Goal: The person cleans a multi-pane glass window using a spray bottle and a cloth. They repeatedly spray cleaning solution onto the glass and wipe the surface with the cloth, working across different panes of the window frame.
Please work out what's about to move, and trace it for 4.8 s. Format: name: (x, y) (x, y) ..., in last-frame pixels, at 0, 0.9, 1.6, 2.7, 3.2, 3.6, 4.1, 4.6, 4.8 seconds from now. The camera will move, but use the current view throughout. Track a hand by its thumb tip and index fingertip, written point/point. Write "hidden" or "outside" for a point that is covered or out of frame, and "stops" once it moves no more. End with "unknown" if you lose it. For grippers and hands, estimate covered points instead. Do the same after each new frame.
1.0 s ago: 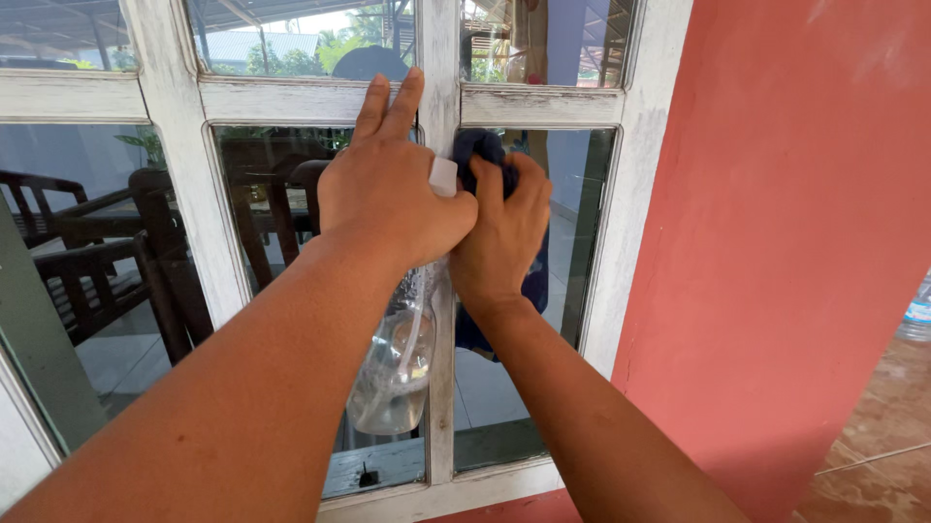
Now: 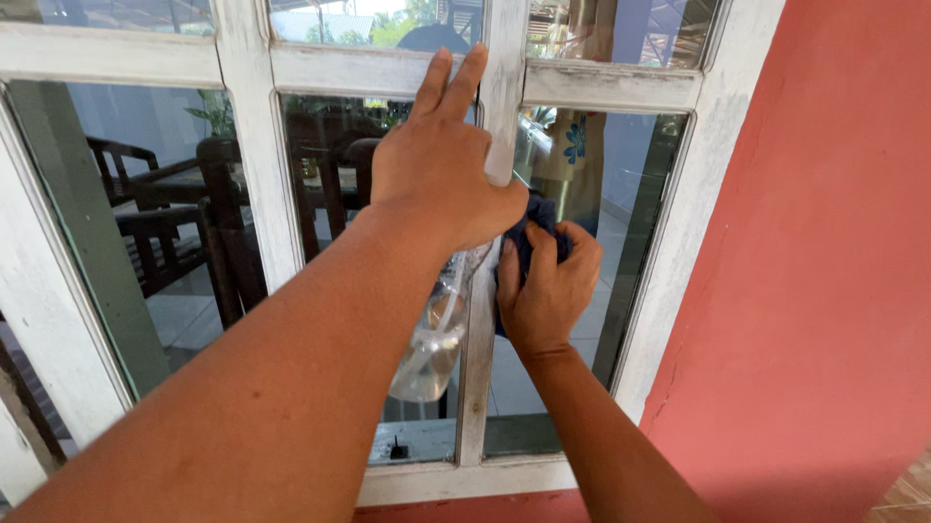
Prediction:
clear plastic spray bottle: (444, 302) (464, 309) (458, 303) (448, 319) (450, 387) (452, 400) (437, 445) (448, 502) (470, 500)
dark blue patterned cloth: (534, 237) (547, 177) (569, 213) (607, 209) (593, 299) (528, 332) (497, 318) (529, 353) (531, 358)
left hand: (502, 189)/(470, 185) (490, 191)/(471, 196) (512, 186)/(475, 179) (510, 217)/(481, 209) (501, 303)/(477, 275) (487, 323)/(468, 306) (476, 364)/(464, 350) (489, 425)/(475, 425) (505, 424)/(487, 420)
right hand: (507, 240)/(531, 222) (524, 195)/(546, 167) (553, 211)/(576, 192) (590, 207)/(613, 189) (578, 291)/(601, 273) (497, 327)/(507, 313) (479, 329)/(493, 313) (528, 347)/(536, 330) (523, 364)/(537, 347)

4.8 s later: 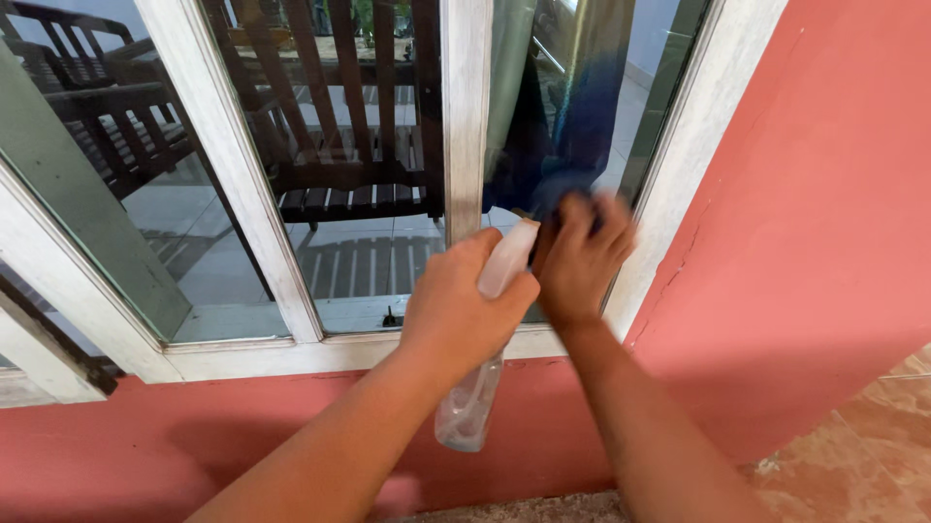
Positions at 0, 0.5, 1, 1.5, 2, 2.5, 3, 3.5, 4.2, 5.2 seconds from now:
clear plastic spray bottle: (483, 349) (468, 357) (483, 355) (445, 325) (432, 341) (446, 352) (455, 292) (447, 285) (412, 371) (240, 510)
dark blue patterned cloth: (564, 211) (590, 195) (591, 256) (534, 270) (502, 315) (502, 288) (623, 158) (525, 260) (497, 326) (363, 398)
left hand: (526, 274)/(506, 270) (511, 293)/(496, 293) (520, 285)/(509, 285) (496, 247)/(482, 238) (476, 266)/(469, 260) (488, 272)/(480, 260) (512, 206)/(500, 200) (500, 181)/(488, 167) (440, 278)/(436, 270) (249, 422)/(250, 420)
right hand: (553, 218)/(573, 198) (582, 205)/(604, 180) (591, 241)/(611, 224) (542, 276)/(524, 257) (516, 324)/(491, 303) (503, 296)/(488, 271) (626, 147)/(662, 101) (538, 260)/(524, 232) (506, 329)/(501, 300) (352, 351)/(327, 376)

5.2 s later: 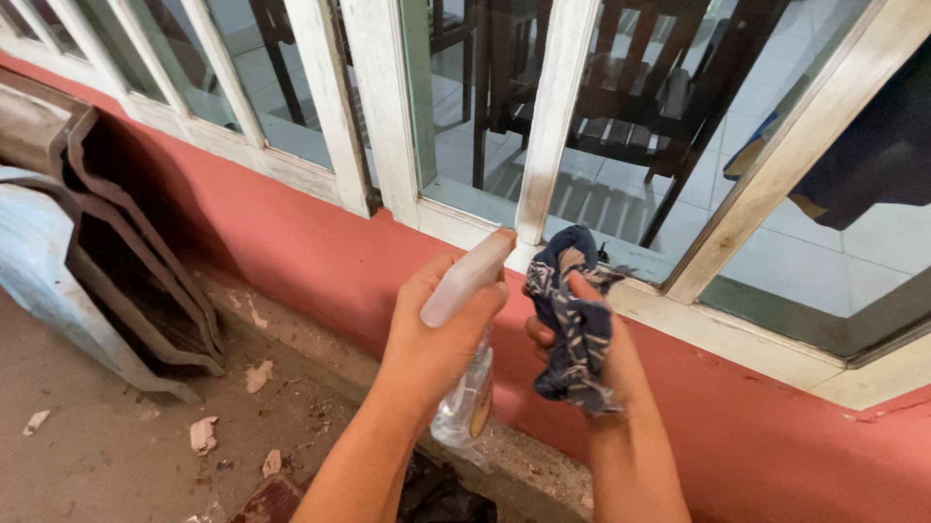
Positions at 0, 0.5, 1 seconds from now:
clear plastic spray bottle: (468, 356) (441, 367) (219, 304)
dark blue patterned cloth: (572, 317) (546, 320) (386, 244)
left hand: (499, 290)/(495, 289) (486, 291)/(482, 276) (256, 227)/(284, 213)
right hand: (581, 270)/(544, 282) (561, 284)/(533, 282) (391, 201)/(387, 204)

